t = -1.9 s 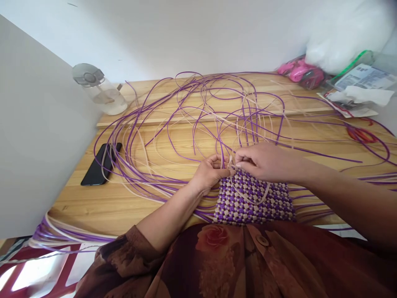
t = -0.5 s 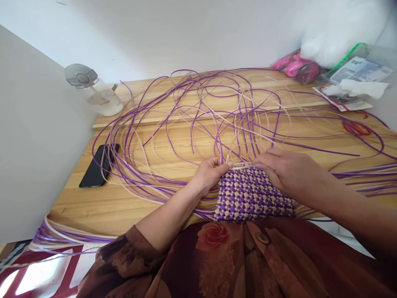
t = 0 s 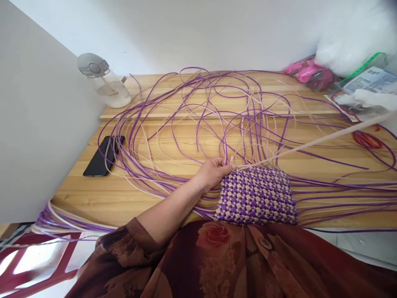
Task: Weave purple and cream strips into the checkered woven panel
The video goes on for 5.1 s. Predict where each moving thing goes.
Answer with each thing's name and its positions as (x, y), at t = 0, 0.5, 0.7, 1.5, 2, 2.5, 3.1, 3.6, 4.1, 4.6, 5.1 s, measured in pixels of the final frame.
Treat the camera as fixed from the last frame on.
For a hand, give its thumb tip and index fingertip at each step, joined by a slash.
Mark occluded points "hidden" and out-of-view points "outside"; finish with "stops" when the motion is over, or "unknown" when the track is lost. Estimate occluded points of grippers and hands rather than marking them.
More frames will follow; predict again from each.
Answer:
cream weaving strip: (251, 145) (248, 122) (242, 145) (243, 142) (241, 153) (239, 153) (232, 152) (230, 149) (228, 145) (214, 160) (237, 160)
left hand: (241, 166)/(234, 173) (241, 166)/(235, 173) (240, 168)/(233, 173) (237, 167)/(231, 171) (241, 168)/(234, 169) (242, 170)/(236, 169) (241, 170)/(236, 167) (240, 169)/(232, 170) (242, 169)/(235, 169) (240, 167)/(234, 157) (237, 165)/(232, 169)

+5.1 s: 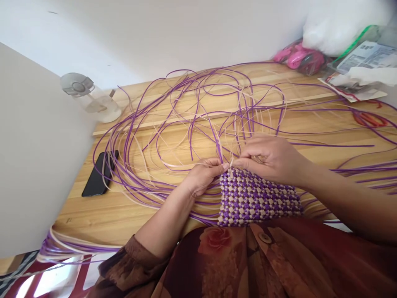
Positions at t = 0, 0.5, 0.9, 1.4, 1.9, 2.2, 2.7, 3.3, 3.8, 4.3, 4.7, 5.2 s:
cream weaving strip: (232, 162) (228, 169) (235, 181) (234, 184) (234, 184) (235, 184) (240, 180) (235, 135) hidden hidden hidden hidden
purple weaving strip: hidden hidden hidden hidden hidden hidden (219, 149) (219, 149) (220, 160) (222, 156) (223, 153) (220, 148)
left hand: (233, 166)/(229, 170) (232, 171)/(221, 177) (231, 166)/(227, 172) (234, 166)/(228, 172) (234, 165)/(225, 172) (235, 168)/(225, 173) (235, 166)/(229, 170) (235, 169)/(230, 171) (236, 182)/(229, 177) (236, 171)/(224, 170) stops
right hand: (236, 163)/(248, 168) (232, 173)/(234, 174) (241, 193)/(243, 192) (240, 199)/(242, 201) (237, 197)/(243, 201) (239, 195)/(245, 200) (225, 158)/(231, 162) (238, 110)/(240, 115) (220, 166)/(222, 162) unknown

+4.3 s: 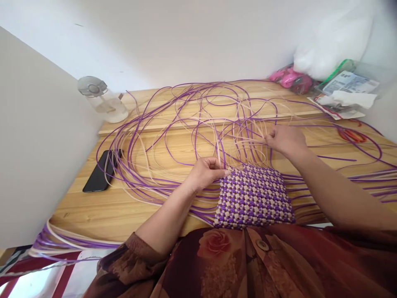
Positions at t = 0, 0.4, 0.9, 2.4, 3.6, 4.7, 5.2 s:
purple weaving strip: (222, 158) (224, 155) (221, 150) (225, 163) (241, 197) (245, 189) (250, 162)

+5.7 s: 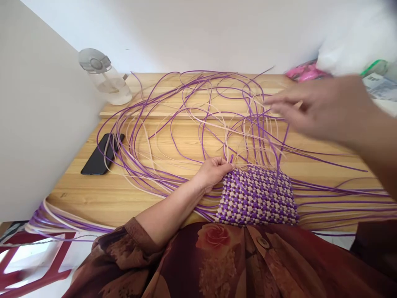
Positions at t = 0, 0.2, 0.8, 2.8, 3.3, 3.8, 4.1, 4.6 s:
purple weaving strip: (273, 132) (239, 174) (240, 164) (232, 157) stops
cream weaving strip: hidden hidden hidden (275, 152) (260, 158) (244, 165) (248, 162) (237, 156)
right hand: (270, 123)/(256, 114) (243, 200)/(234, 190) (243, 160)/(241, 166) (316, 137)/(312, 134) unknown

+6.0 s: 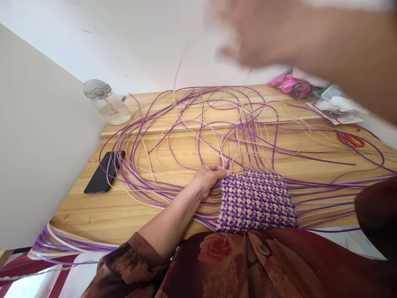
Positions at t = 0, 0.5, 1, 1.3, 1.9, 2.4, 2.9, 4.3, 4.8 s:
purple weaving strip: (228, 164) (227, 167) (227, 170) (229, 176) (232, 182) (231, 186) (237, 192) (228, 149) hidden
cream weaving strip: hidden (202, 167) (172, 154) hidden hidden hidden hidden hidden hidden
cream weaving strip: hidden hidden hidden (225, 153) (225, 153) (225, 153) (225, 153) (225, 153) (225, 163)
left hand: (235, 172)/(226, 176) (234, 173)/(228, 168) (231, 170)/(226, 170) (232, 168)/(225, 171) (227, 169)/(222, 173) (230, 172)/(223, 176) (227, 168)/(225, 175) (229, 175)/(224, 176) (229, 181)/(220, 170)

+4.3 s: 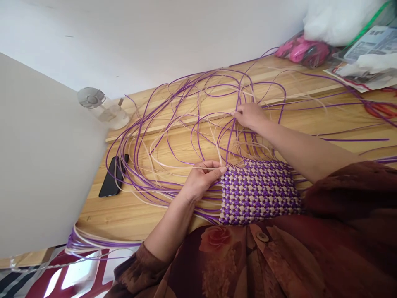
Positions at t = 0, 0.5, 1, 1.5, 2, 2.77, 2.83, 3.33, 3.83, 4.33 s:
cream weaving strip: (218, 151) (221, 158) (223, 154) (222, 156) (226, 160) (245, 192) (245, 191) (248, 192) (255, 201) (252, 203)
right hand: (233, 112)/(238, 117) (220, 153)/(225, 158) (226, 149)/(220, 143) (227, 151)/(221, 151) (233, 164)/(231, 170) (218, 157)/(201, 166) (217, 156)/(202, 165) (229, 153)/(231, 162) (232, 153)/(233, 157) (229, 161)/(240, 169)

